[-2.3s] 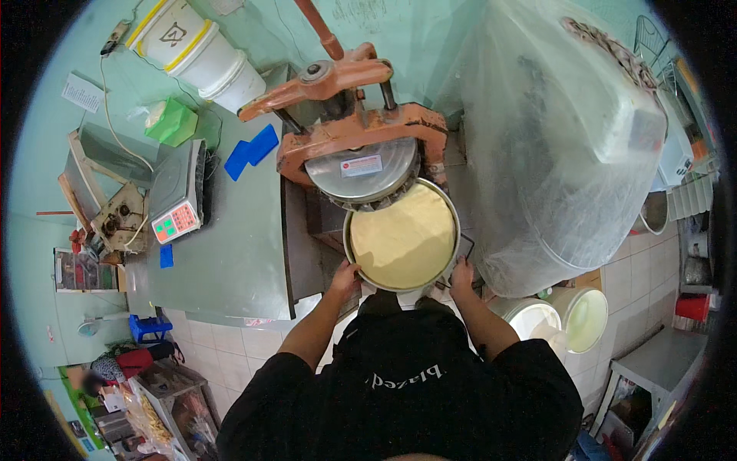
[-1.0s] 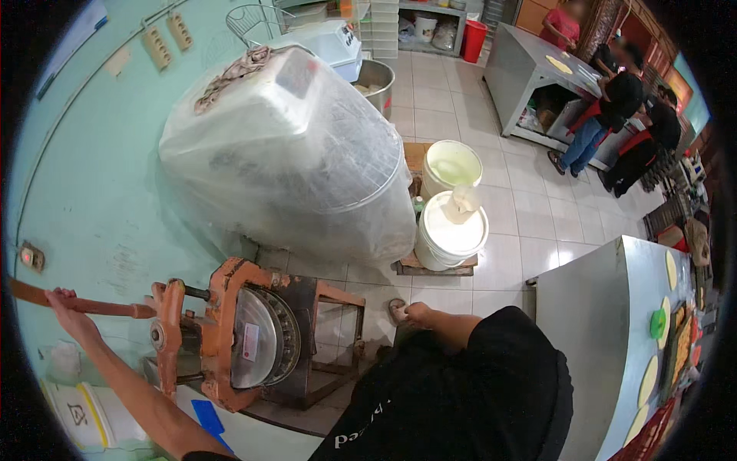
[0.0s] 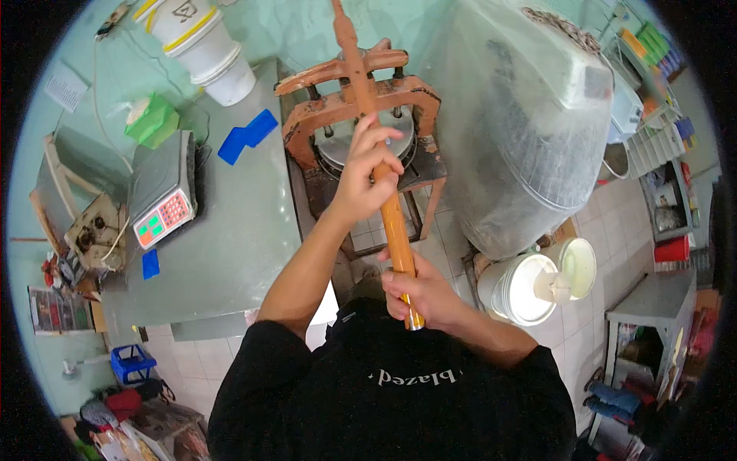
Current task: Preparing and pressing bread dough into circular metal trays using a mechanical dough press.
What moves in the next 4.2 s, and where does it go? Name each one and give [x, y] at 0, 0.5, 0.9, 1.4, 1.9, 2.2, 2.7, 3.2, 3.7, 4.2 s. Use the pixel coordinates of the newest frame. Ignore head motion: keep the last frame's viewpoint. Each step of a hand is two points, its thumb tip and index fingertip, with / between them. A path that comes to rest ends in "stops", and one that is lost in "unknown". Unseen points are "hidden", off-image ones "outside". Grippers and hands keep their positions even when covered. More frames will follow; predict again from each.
long orange press lever: [378, 161] [365, 129] [363, 143] [371, 150] [377, 174] [377, 171] [389, 155] outside [395, 104] [379, 155]
left hand: [395, 169]/[402, 160] [432, 222]/[425, 185] [429, 234]/[426, 212] [427, 234]/[414, 198] [422, 250]/[414, 218] [431, 262]/[427, 232] [414, 202]/[431, 207] [277, 60]/[279, 63] [327, 94]/[334, 88] [415, 211]/[406, 214]
right hand: [394, 270]/[381, 253] [410, 256]/[423, 236] [412, 263]/[424, 248] [410, 270]/[416, 245] [402, 285]/[401, 264] [408, 292]/[403, 268] [412, 307]/[422, 302] outside [395, 277]/[399, 253] [394, 288]/[402, 270]

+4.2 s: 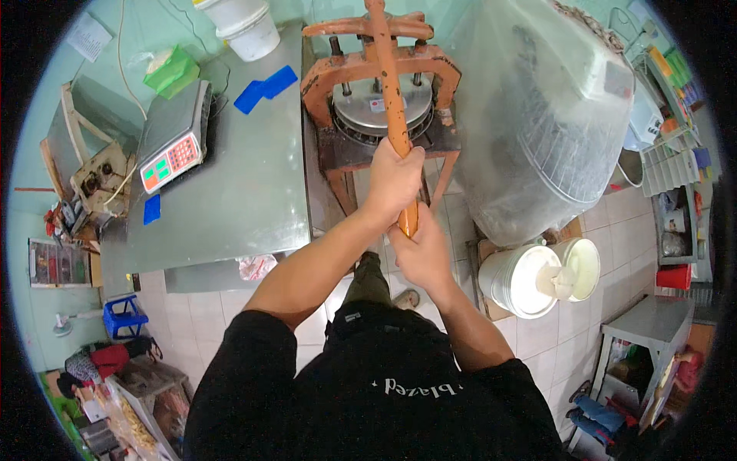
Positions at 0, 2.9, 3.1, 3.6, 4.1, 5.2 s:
round metal tray with black handle: [380, 120] [380, 120] [380, 120] [382, 119] [410, 165] [620, 368]
round yellow dough sheet: hidden hidden hidden hidden [413, 159] [625, 371]
long orange press lever: [394, 109] hidden outside outside outside hidden
short orange press locking handle: [348, 27] [344, 8] [354, 2] [354, 2] [354, 2] hidden
left hand: [423, 150]/[414, 152] [302, 4]/[299, 3] [313, 39]/[307, 36] [356, 141]/[362, 146] [367, 159]/[374, 164] [620, 345]/[618, 339]

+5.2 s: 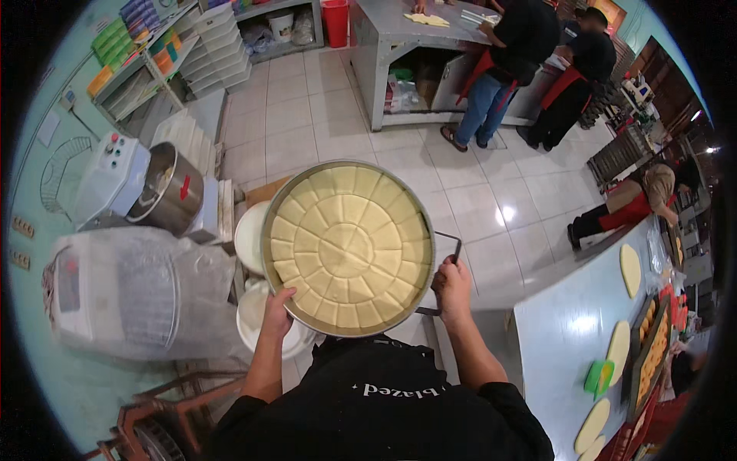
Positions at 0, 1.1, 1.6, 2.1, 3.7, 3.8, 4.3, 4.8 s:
round metal tray with black handle: [348, 248] [357, 10] outside outside outside stops
round yellow dough sheet: [347, 249] [340, 45] outside hidden hidden hidden hidden hidden
left hand: [291, 288]/[293, 273] [326, 52]/[322, 54] [319, 14]/[325, 19] [310, 5]/[312, 11] outside outside outside outside
right hand: [442, 264]/[447, 268] [391, 5]/[390, 4] outside outside outside stops

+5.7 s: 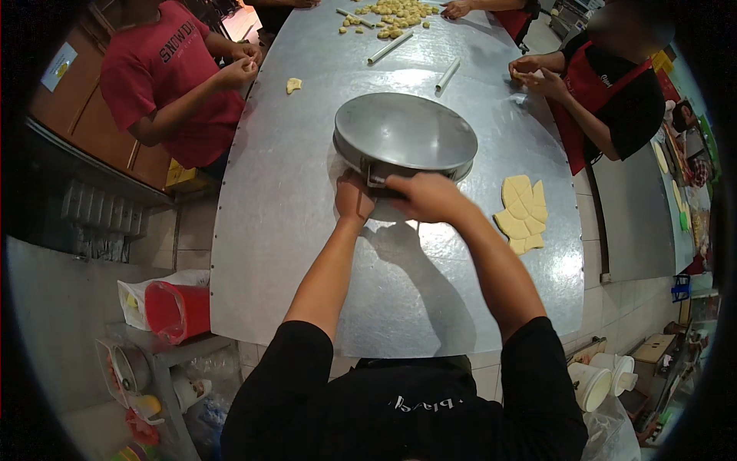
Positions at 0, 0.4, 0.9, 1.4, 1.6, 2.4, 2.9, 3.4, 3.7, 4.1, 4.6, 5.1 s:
round metal tray with black handle: [405, 136] [392, 96] [407, 77] [484, 89] [508, 94] [613, 395] [618, 408] [665, 328] [671, 299] [679, 259] [679, 223] [677, 212]
left hand: [373, 181]/[367, 166] [368, 184]/[358, 171] [370, 184]/[360, 172] [383, 223]/[377, 218] [395, 257]/[389, 251] [521, 395]/[521, 384] [581, 388]/[581, 379] [646, 322]/[644, 319] [660, 292]/[657, 287] [671, 254]/[668, 249] [674, 212]/[671, 210] [675, 200]/[671, 198]
right hand: [396, 205]/[391, 190] [423, 119]/[443, 111] [434, 100]/[447, 94] [514, 90]/[521, 101] [556, 105]/[552, 118] outside/[608, 452] [610, 440]/[606, 440] [665, 366]/[664, 370] [672, 333]/[671, 336] [681, 290]/[681, 292] [681, 251]/[680, 251] [689, 234]/[687, 236]

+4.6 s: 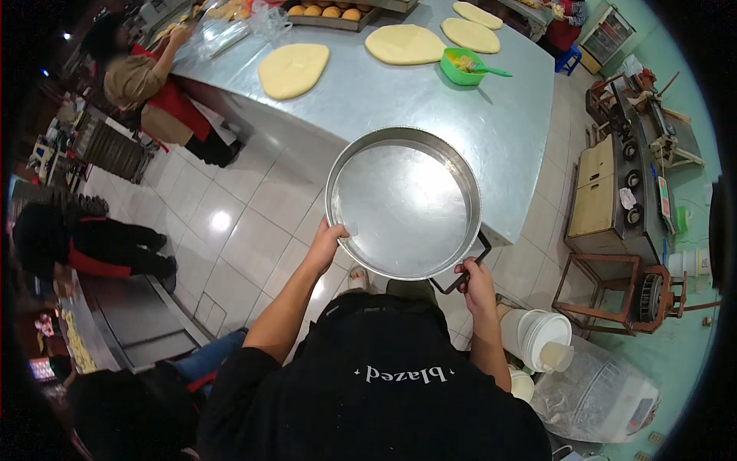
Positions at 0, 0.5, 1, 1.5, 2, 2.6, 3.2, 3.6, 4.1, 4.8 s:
round metal tray with black handle: [403, 204] [409, 112] [414, 103] [410, 97] [398, 101] [398, 94] [393, 92] [394, 90] [399, 95] [394, 87]
green-handled pastry brush: [481, 68] [481, 68] [463, 60] [457, 50] [370, 120] [430, 99] [436, 107] [410, 80] [467, 70] [466, 55]
left hand: [344, 233]/[345, 214] [356, 138]/[350, 136] [359, 134]/[341, 124] [352, 120]/[341, 110] [350, 105]/[350, 91] [352, 101]/[354, 85] [345, 98]/[348, 85] [344, 98]/[346, 82] [346, 99]/[344, 88] [313, 85]/[311, 83]
right hand: [467, 262]/[464, 264] [496, 103]/[495, 109] [464, 49]/[466, 57] [456, 38]/[459, 42] [382, 101]/[384, 97] [427, 99]/[432, 103] [435, 102]/[440, 107] [409, 84]/[412, 85] [483, 69]/[481, 73] [501, 73]/[510, 76]

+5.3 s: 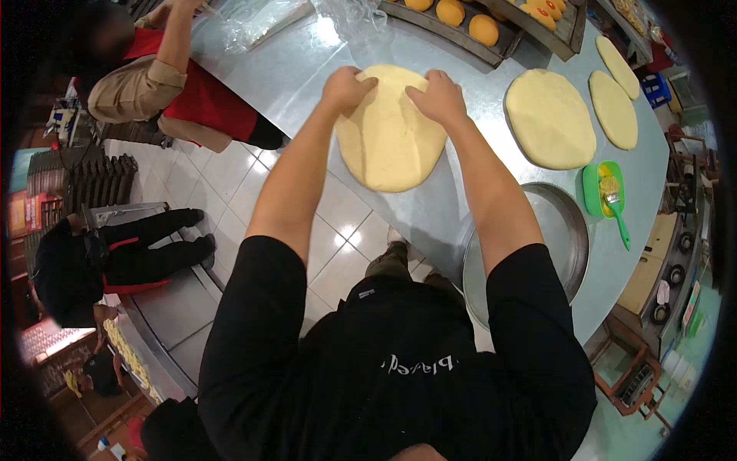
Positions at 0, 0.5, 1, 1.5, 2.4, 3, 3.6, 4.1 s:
round yellow dough sheet: [390, 129] [402, 146] [460, 164] [598, 265] [520, 256] [514, 250] stops
left hand: [373, 85]/[361, 81] [393, 111]/[382, 95] [468, 162]/[451, 135] [600, 295]/[603, 259] [537, 218]/[535, 196] [530, 242]/[529, 204] [534, 241]/[537, 198] [532, 244]/[518, 204]
right hand: [412, 92]/[429, 72] [420, 119]/[433, 93] [529, 192]/[529, 176] [637, 311]/[648, 292] [579, 237]/[581, 228] [528, 215]/[545, 191] [543, 237]/[564, 215] [542, 248]/[571, 242]

